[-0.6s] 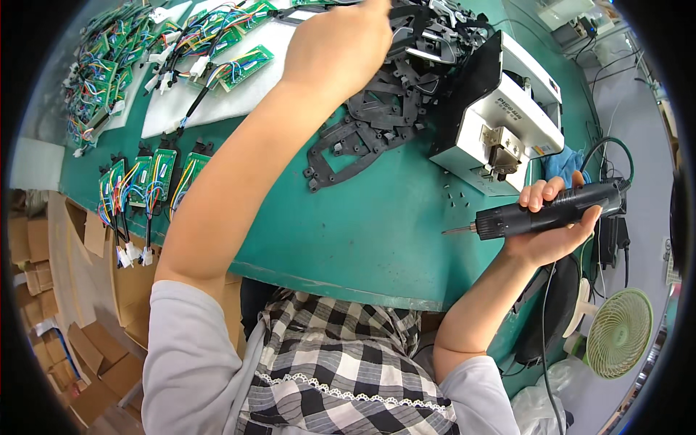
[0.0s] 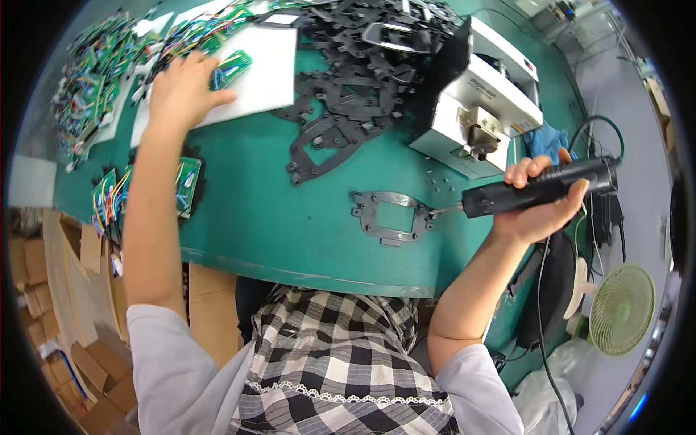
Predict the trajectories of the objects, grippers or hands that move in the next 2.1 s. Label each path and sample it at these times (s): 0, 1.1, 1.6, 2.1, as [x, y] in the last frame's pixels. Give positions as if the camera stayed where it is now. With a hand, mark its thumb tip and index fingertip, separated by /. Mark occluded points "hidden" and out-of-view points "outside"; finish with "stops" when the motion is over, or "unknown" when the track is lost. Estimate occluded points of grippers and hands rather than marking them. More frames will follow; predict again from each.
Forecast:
black electric screwdriver: [535, 188] [558, 191] [544, 187] [540, 182]
green circuit board with colored wires: [227, 71] [393, 207] [397, 218] [396, 217]
left hand: [230, 94]/[222, 62] [366, 235]/[379, 188] [373, 242]/[388, 203] [372, 242]/[388, 203]
right hand: [588, 191]/[562, 150] [605, 195]/[578, 140] [558, 187]/[544, 139] [535, 195]/[520, 137]

